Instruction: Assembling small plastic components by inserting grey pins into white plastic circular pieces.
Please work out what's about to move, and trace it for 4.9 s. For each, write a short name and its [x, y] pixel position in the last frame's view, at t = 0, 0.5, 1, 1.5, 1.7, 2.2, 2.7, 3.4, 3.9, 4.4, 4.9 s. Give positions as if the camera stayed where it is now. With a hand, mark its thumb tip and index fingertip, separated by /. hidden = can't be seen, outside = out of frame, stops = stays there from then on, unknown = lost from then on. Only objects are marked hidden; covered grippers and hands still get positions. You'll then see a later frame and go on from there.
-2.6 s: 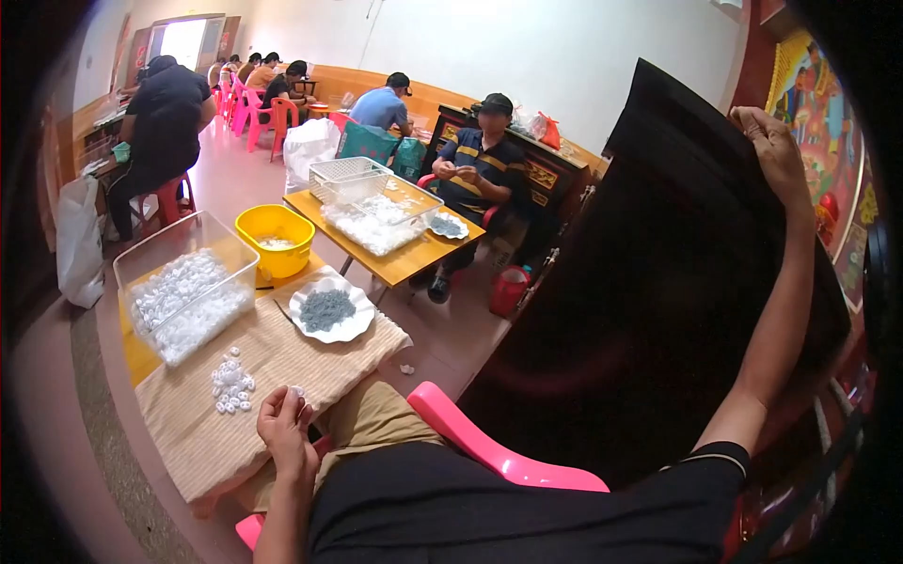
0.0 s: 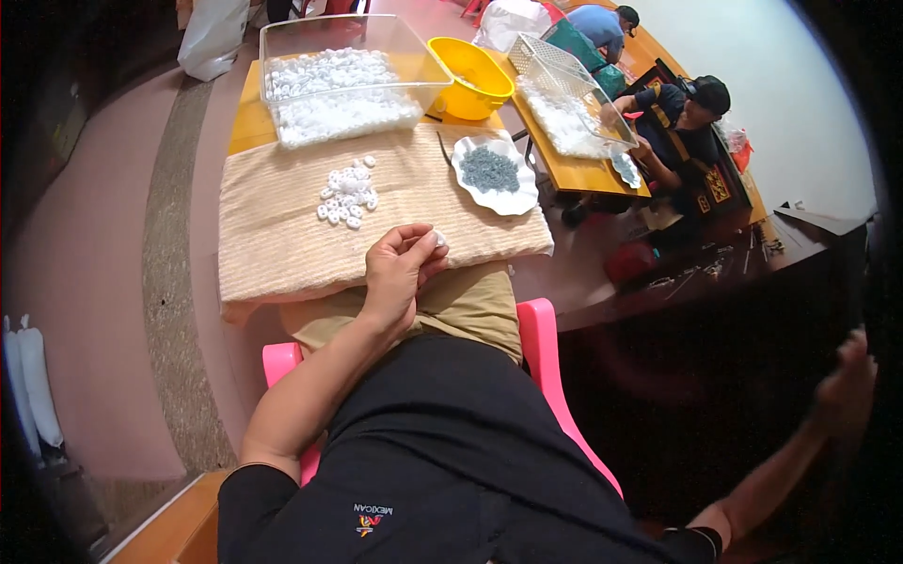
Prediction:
white oval two-hole plastic shell: [439, 240] [422, 239] [417, 242] [407, 234] [408, 221] hidden hidden hidden hidden hidden hidden
small white plastic ring insert: hidden hidden hidden hidden hidden hidden hidden [384, 224] [389, 229] [394, 228] [406, 236]
left hand: [431, 235]/[430, 229] [419, 236]/[419, 229] [407, 242]/[408, 236] [401, 237]/[402, 232] [401, 238]/[397, 230] [393, 238]/[385, 228] [391, 238]/[380, 229] [383, 230]/[385, 226] [386, 232]/[388, 230] [390, 235]/[390, 228] [401, 240]/[402, 234]
right hand: [833, 344]/[834, 327] [455, 250]/[449, 226] [423, 252]/[419, 237] [414, 243]/[413, 226] [413, 225]/[409, 210] [374, 213]/[362, 199] [373, 216]/[368, 209] [395, 227]/[386, 218] [402, 237]/[394, 225] [407, 238]/[402, 218] [415, 239]/[410, 223]

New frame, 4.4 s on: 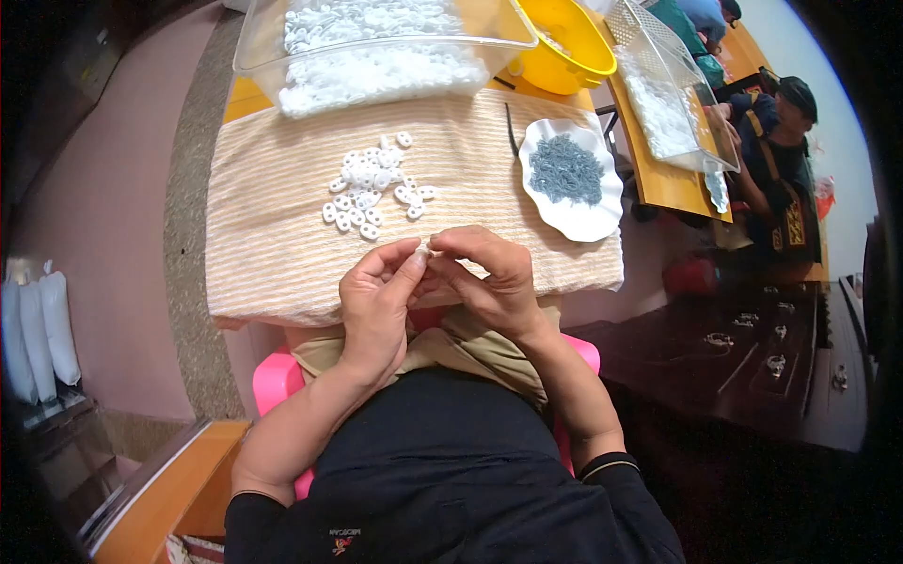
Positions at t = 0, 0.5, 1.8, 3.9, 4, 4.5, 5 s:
small white plastic ring insert: [425, 248] [440, 258] [451, 272] [455, 275] [453, 274] stops
left hand: [417, 256]/[420, 243] [432, 267]/[435, 255] [444, 275]/[445, 259] [449, 279]/[444, 268] stops
right hand: [440, 264]/[436, 241] [452, 264]/[448, 240] [469, 271]/[466, 252] [583, 208]/[584, 196] [579, 205]/[582, 193] [578, 204]/[578, 195] [578, 212]/[577, 204]

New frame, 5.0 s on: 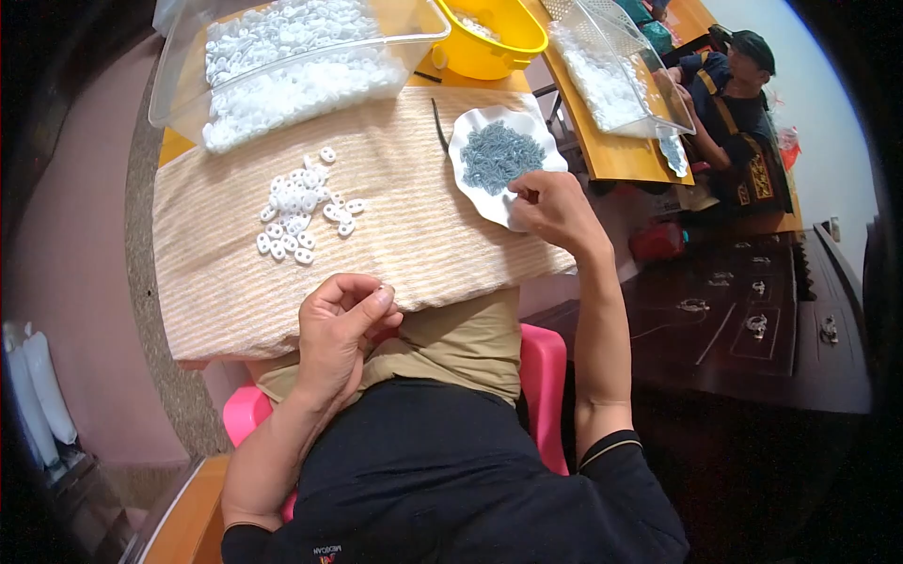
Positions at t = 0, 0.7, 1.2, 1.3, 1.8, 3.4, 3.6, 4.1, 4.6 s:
small grey spring pin: [514, 193] [412, 274] [401, 287] stops
right hand: [523, 200]/[522, 192] [424, 275]/[420, 271] [410, 286]/[402, 281] [410, 285]/[403, 282] [412, 286]/[406, 284] [416, 286]/[408, 287] [415, 286]/[407, 288] [411, 288]/[407, 291] [408, 291]/[405, 294]

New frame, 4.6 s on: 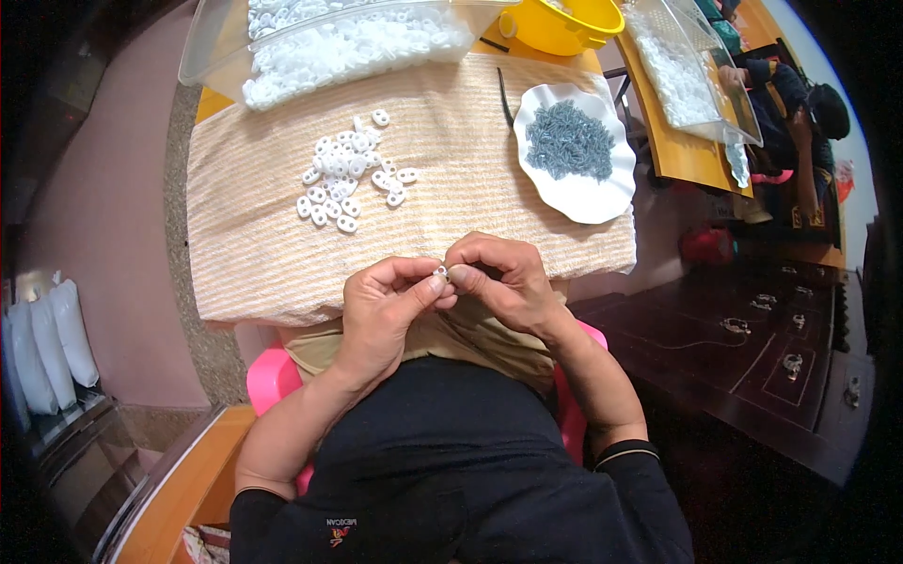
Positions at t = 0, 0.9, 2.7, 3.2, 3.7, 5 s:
small white plastic ring insert: [440, 274] [442, 271] [413, 248] [411, 246] hidden [410, 250]
small grey spring pin: [446, 268] [449, 265] [421, 240] [419, 239] hidden hidden
white oval two-hole plastic shell: [406, 175] [406, 175] hidden hidden [425, 191] [448, 224]
left hand: [436, 279]/[439, 266] [434, 278]/[440, 262] [406, 256]/[406, 240] [405, 255]/[403, 240] unknown
right hand: [454, 274]/[451, 275] [459, 272]/[457, 273] [430, 188]/[432, 177] [474, 206]/[457, 197] [460, 202]/[436, 187] [455, 239]/[442, 211]

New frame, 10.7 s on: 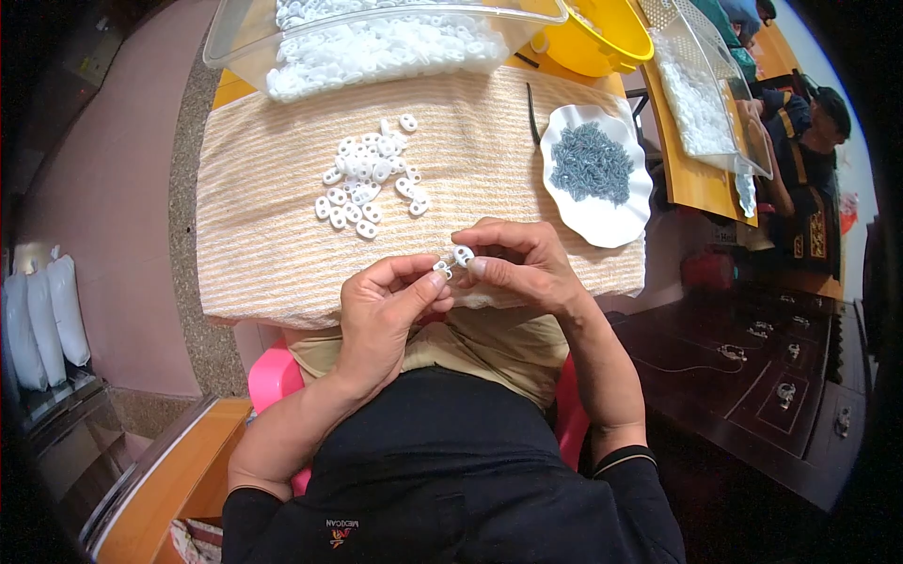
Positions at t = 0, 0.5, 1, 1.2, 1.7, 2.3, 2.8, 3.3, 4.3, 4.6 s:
right hand: [476, 266]/[456, 241] [474, 267]/[455, 242] [473, 269]/[454, 243] [475, 266]/[456, 240] [490, 249]/[473, 229] [477, 255]/[460, 232] [474, 268]/[458, 240] stops

